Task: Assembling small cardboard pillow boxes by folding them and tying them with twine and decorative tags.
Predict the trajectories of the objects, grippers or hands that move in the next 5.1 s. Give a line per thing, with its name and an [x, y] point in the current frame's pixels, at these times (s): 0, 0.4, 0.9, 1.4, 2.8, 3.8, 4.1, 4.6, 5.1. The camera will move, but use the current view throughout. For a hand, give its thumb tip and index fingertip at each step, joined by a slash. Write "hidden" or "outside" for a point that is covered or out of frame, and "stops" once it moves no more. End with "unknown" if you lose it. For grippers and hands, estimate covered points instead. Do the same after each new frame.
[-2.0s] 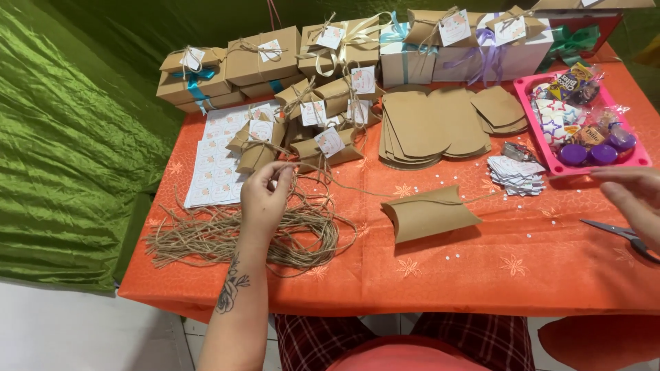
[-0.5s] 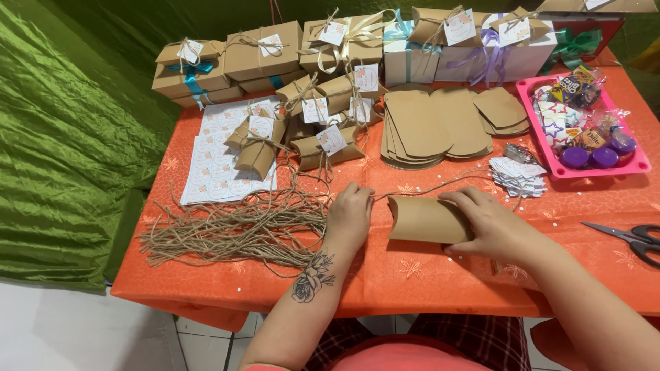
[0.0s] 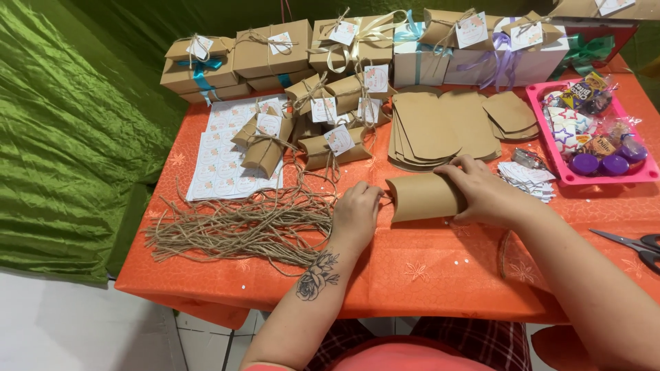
brown cardboard pillow box: [425, 197] [425, 198] [430, 209] stops
strand of jute twine: [386, 195] [385, 192] [380, 199] [396, 194] [458, 205] [470, 180] [483, 185] [433, 179] [429, 161]
left hand: [378, 199]/[381, 197] [383, 192]/[379, 184] [340, 198]/[347, 191] [290, 173]/[309, 156] [441, 184]/[447, 178] [425, 111]/[433, 122] [443, 123]/[476, 141] [430, 187]/[433, 152] [417, 168]/[420, 147]
right hand: [454, 225]/[437, 171] [461, 223]/[452, 160] [536, 226]/[532, 225] [584, 184]/[578, 183] [456, 247]/[467, 188] [525, 138]/[531, 128] [406, 196]/[431, 179] [432, 166]/[422, 182] [442, 187]/[444, 170]

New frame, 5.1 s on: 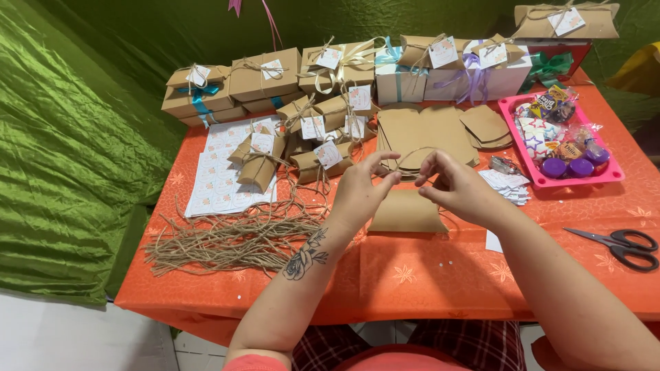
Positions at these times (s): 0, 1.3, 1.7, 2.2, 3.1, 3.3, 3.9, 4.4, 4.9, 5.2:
brown cardboard pillow box: [406, 211] [406, 211] [406, 211] [406, 211] [403, 206] [397, 204] [403, 193] stops
strand of jute twine: [408, 168] [410, 194] [407, 200] [409, 200] [419, 187] [405, 190] [396, 178] stops
small white printed gift tag: [494, 241] [494, 241] [494, 241] [494, 241] [494, 241] [494, 241] [462, 206] [410, 177] [400, 170] [397, 168]
small metal hole punch: [504, 166] [504, 166] [504, 166] [504, 166] [504, 166] [504, 166] [504, 166] [499, 164] [481, 140] [484, 125]
left hand: [396, 174]/[399, 155] [343, 200]/[343, 201] [337, 204]/[335, 207] [337, 208]/[334, 212] [480, 236]/[488, 199] [454, 220]/[461, 200] [431, 198]/[455, 212] [413, 187]/[411, 186] [405, 183]/[398, 172] [394, 177]/[395, 172]
right hand: [422, 191]/[423, 176] [489, 192]/[506, 209] [500, 197]/[525, 210] [505, 204]/[516, 214] [479, 214]/[484, 218] [526, 220]/[514, 208] [474, 218]/[479, 220] [497, 167]/[506, 152] [486, 149]/[488, 128] [500, 133]/[489, 137]

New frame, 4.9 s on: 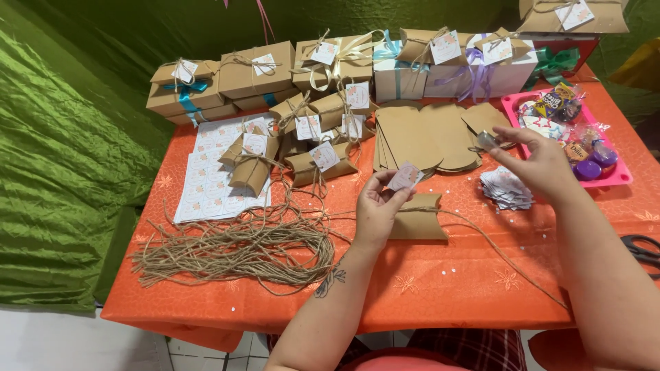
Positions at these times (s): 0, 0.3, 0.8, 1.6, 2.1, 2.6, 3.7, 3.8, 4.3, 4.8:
small white printed gift tag: [404, 177] [400, 175] [389, 173] [406, 184] [404, 184] [404, 183] [407, 181] [406, 183] [396, 180] [390, 188]
small metal hole punch: [487, 142] [494, 130] [417, 196] [417, 197] [416, 197] [415, 196] [416, 194] [417, 195] [421, 201] [494, 179]
left hand: [407, 188]/[399, 176] [395, 181]/[397, 176] [385, 176]/[376, 161] [397, 180]/[393, 171] [393, 180]/[392, 172] [392, 179]/[391, 173] [425, 201]/[407, 168] [424, 195]/[415, 178] [397, 180]/[398, 174] [401, 187]/[392, 170]
right hand: [492, 152]/[494, 129] [511, 138]/[499, 143] [430, 208]/[415, 190] [428, 211]/[415, 191] [421, 213]/[412, 193] [422, 214]/[413, 190] [425, 207]/[421, 190] [425, 206]/[421, 191] [423, 217]/[419, 195] [491, 186]/[497, 173]

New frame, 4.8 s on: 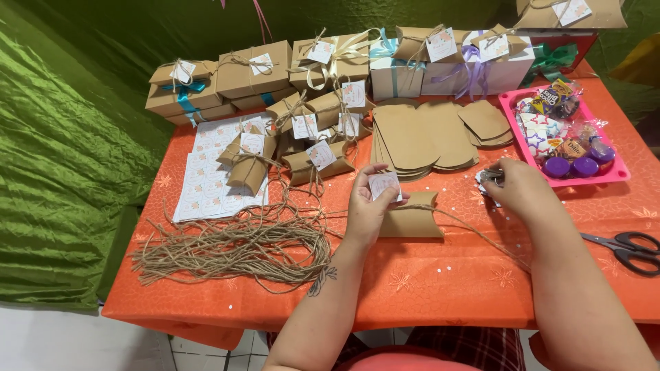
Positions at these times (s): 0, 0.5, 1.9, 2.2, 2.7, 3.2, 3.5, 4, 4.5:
small white printed gift tag: [385, 187] [415, 205] [415, 199] [388, 182] [399, 189] [405, 193] [403, 191] [386, 182] [398, 188]
left hand: [396, 185]/[388, 169] [412, 194]/[411, 187] [412, 188]/[407, 175] [376, 176]/[374, 167] [390, 181]/[388, 173] [397, 185]/[395, 177] [396, 182]/[391, 173] [377, 174]/[371, 168] [390, 179]/[385, 170]
right hand: [487, 184]/[494, 172] [425, 197]/[418, 187] [440, 180]/[437, 176] [526, 181]/[512, 163] [493, 232]/[483, 230] [455, 228]/[444, 208] [441, 209]/[433, 189] [432, 181]/[437, 180] [430, 174]/[426, 170]

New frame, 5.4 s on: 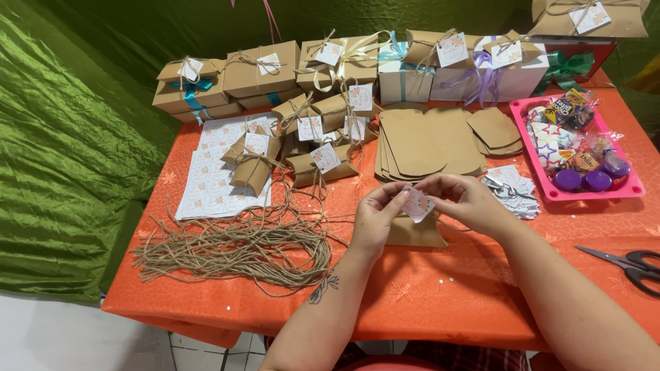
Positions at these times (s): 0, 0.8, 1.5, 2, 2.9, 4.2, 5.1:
brown cardboard pillow box: [415, 231] [415, 231] [415, 231] [415, 231] [415, 231] [404, 223] [404, 221]
strand of jute twine: [452, 228] [446, 237] [412, 221] [424, 211] [405, 215] [412, 217] [401, 209]
small white printed gift tag: [416, 204] [421, 207] [425, 207] [412, 196] [446, 213] [444, 226] [441, 222]
left hand: [409, 192]/[410, 181] [411, 195]/[413, 185] [415, 197]/[415, 190] [398, 189]/[397, 185] [339, 182]/[340, 180] [366, 214]/[366, 206] [366, 213]/[373, 211]
right hand: [425, 202]/[416, 194] [422, 199]/[416, 195] [425, 193]/[417, 195] [435, 178]/[432, 183] [448, 211]/[467, 220] [450, 221]/[451, 218] [445, 212]/[436, 217]

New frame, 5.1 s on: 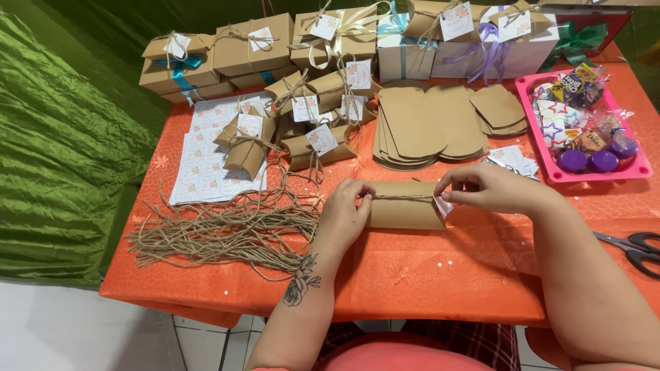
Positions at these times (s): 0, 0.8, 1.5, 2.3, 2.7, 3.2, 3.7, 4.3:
brown cardboard pillow box: [404, 205] [405, 207] [409, 210] [415, 218] stops
strand of jute twine: [403, 197] [406, 199] [409, 201] [418, 199] [425, 193] [425, 189] [419, 191] [413, 190]
left hand: [366, 197]/[373, 195] [370, 200]/[383, 197] [380, 198]/[381, 193] [422, 177]/[421, 180] [425, 186]/[421, 180] [425, 204]/[423, 194] [420, 184]/[420, 181] [410, 186]/[409, 178]
right hand: [446, 196]/[437, 200] [437, 202]/[445, 200] [470, 201]/[473, 212] [470, 185]/[450, 186] [427, 199]/[421, 196] [428, 195]/[430, 197] [419, 200]/[420, 198] [418, 191]/[411, 185]

